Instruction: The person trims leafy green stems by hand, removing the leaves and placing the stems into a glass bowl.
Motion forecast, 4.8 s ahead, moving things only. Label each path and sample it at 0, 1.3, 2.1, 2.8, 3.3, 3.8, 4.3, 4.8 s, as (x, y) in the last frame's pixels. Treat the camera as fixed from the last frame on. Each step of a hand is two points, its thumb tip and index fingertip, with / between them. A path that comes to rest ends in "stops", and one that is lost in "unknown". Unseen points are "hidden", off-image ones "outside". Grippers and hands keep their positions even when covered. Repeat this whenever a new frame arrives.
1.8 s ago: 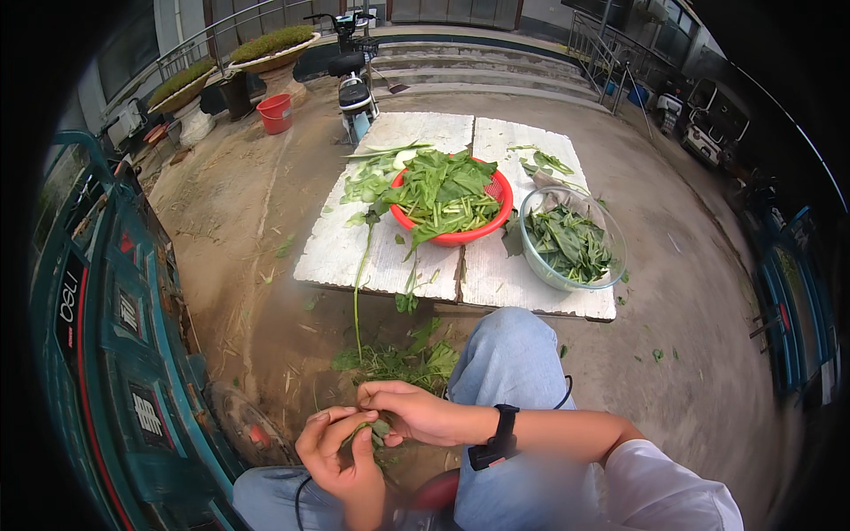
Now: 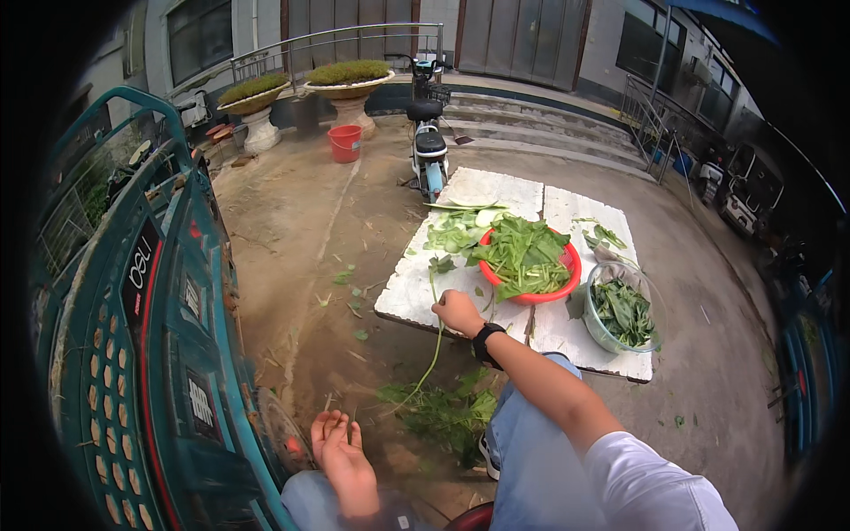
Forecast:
long green vine stem: (438, 342) (414, 420) (405, 418) (419, 327) (410, 327) stops
short green stalk with a leaf: hidden (383, 394) (383, 402) (343, 410) (339, 424) (353, 425) (379, 418) (402, 419)
left hand: (339, 424)/(324, 410) (406, 408)/(404, 406) (403, 421)/(397, 426) (358, 416)/(361, 412) (360, 428)/(369, 414) (375, 426)/(384, 423) (391, 423)/(388, 417) (402, 424)/(395, 413)
right hand: (433, 310)/(441, 311) (423, 436)/(431, 431) (406, 415)/(410, 410) (425, 297)/(431, 305) (395, 426)/(389, 417) (395, 429)/(392, 419) (406, 425)/(405, 416) (411, 421)/(411, 415)

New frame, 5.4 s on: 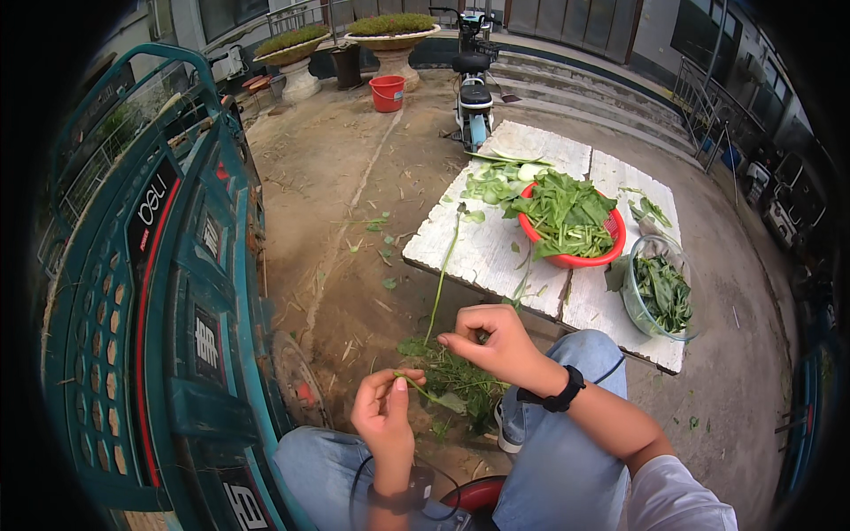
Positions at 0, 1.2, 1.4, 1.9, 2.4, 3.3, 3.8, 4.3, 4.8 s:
short green stalk with a leaf: (420, 389) (417, 383) (418, 386) (423, 390) (429, 391) (429, 403) (421, 389) (400, 390) (417, 385)
left hand: (405, 380)/(400, 371) (418, 384)/(418, 383) (417, 387)/(414, 385) (419, 396)/(416, 387) (426, 401)/(424, 389) (422, 394)/(422, 390) (410, 387)/(406, 377) (371, 382)/(370, 372) (407, 385)/(379, 352)
right hand: (443, 338)/(465, 343) (429, 384)/(430, 373) (430, 387)/(431, 378) (436, 393)/(439, 387) (441, 396)/(445, 389) (437, 391)/(436, 388) (432, 390)/(433, 384) (453, 345)/(454, 341) (442, 383)/(428, 360)

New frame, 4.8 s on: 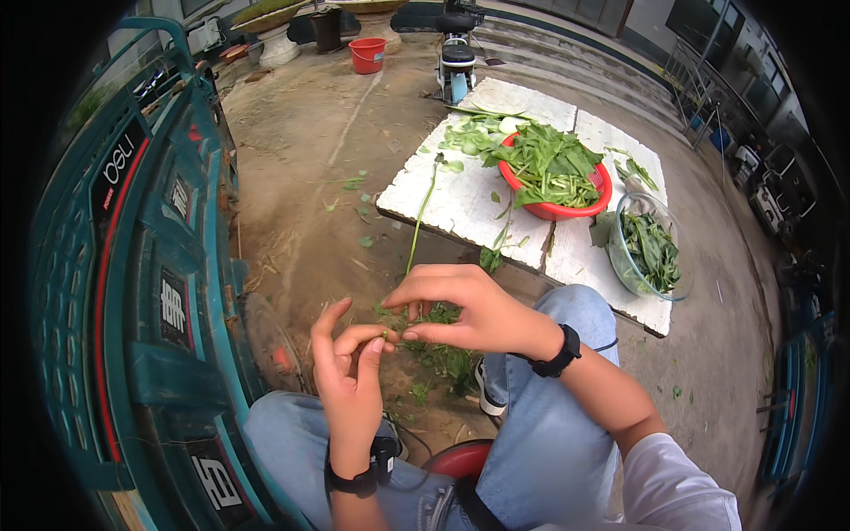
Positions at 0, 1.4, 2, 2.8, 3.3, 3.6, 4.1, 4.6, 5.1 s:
left hand: (378, 337)/(347, 301) (380, 337)/(379, 333) (384, 342)/(381, 344) stops
right hand: (416, 333)/(400, 307) (405, 335)/(403, 329) (398, 347)/(394, 346) (409, 349)/(406, 336) (407, 347)/(404, 336) (407, 347)/(405, 336) (416, 316)/(410, 300) (403, 346)/(402, 339) (399, 344)/(400, 336)

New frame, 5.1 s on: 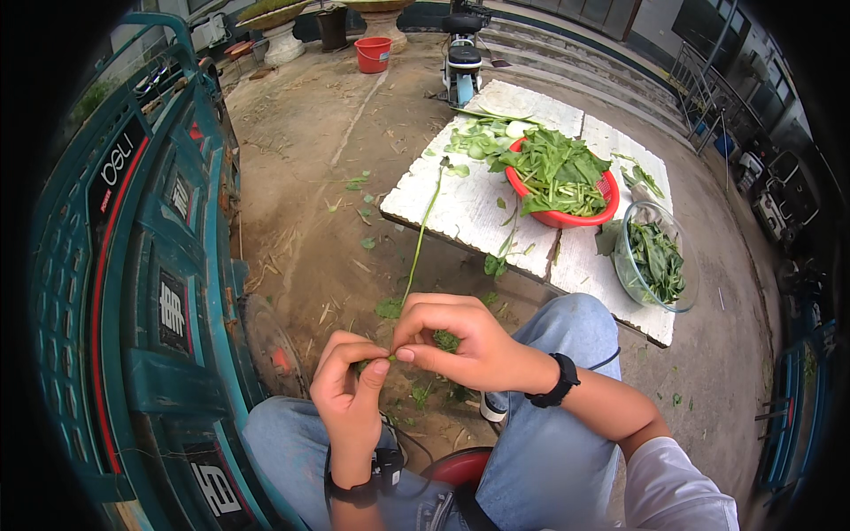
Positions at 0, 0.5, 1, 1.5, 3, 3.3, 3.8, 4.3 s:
short green stalk with a leaf: (389, 358) (389, 345) (390, 340) (390, 340) (401, 354) (399, 358) (388, 360) (396, 373)
right hand: (403, 357)/(403, 348) (397, 348)/(400, 344) (401, 340)/(400, 335) (427, 290)/(433, 288) (406, 342)/(409, 341) (398, 343)/(399, 356) (399, 347)/(400, 352) (402, 362)/(397, 369)

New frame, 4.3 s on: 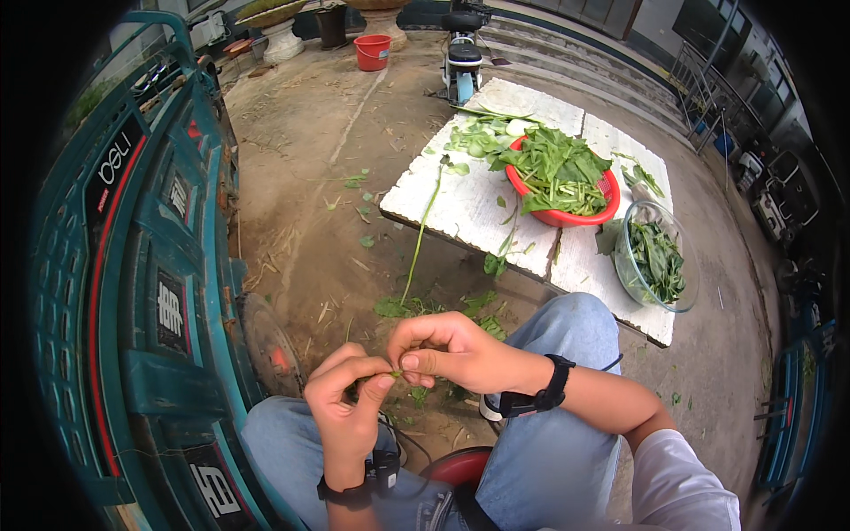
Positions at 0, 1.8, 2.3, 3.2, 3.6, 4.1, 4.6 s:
short green stalk with a leaf: (396, 374) (391, 371) (455, 354) (490, 365) (477, 368) (456, 382) (446, 381)
left hand: (396, 371)/(386, 370) (394, 372)/(385, 368) (442, 357)/(444, 349) (483, 368)/(481, 361) (471, 373)/(467, 364) (455, 382)/(452, 374) (435, 387)/(433, 374)
right hand: (402, 363)/(397, 370) (418, 347)/(415, 341) (674, 234)/(672, 231) (503, 369)/(497, 358) (485, 371)/(482, 365) (469, 379)/(470, 373) (474, 379)/(475, 374)

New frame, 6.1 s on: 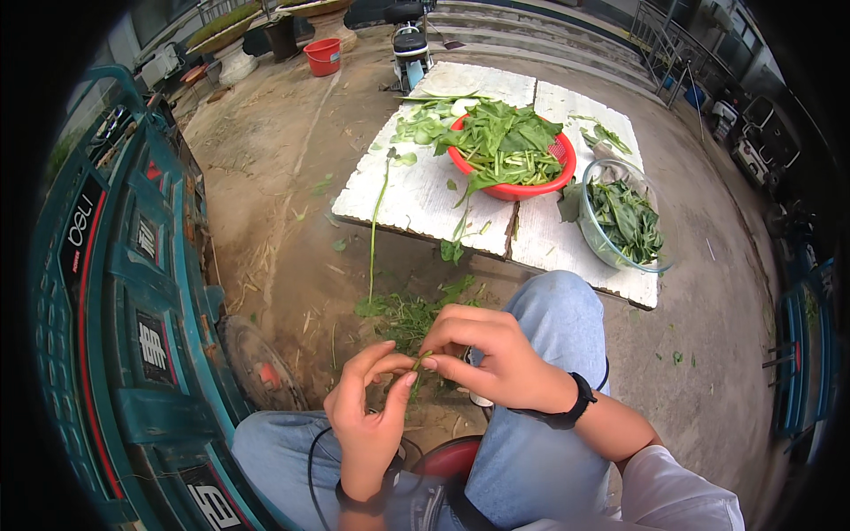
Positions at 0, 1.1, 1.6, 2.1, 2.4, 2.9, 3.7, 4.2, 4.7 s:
short green stalk with a leaf: (416, 365) (408, 381) (410, 386) (409, 382) (411, 384) (412, 379) (402, 376) (413, 369) (423, 384)
left hand: (408, 375)/(387, 343) (399, 381)/(373, 375) (404, 382)/(376, 377) (397, 380)/(373, 376) (403, 382)/(379, 377) (409, 383)/(402, 374) (397, 376)/(378, 348) (406, 376)/(381, 354) (410, 382)/(386, 372)
right hand: (431, 366)/(433, 353) (429, 370)/(422, 349) (428, 387)/(423, 375) (482, 297)/(470, 287) (422, 379)/(424, 375) (422, 375)/(426, 378) (437, 360)/(419, 325) (431, 369)/(429, 358) (427, 381)/(425, 377)

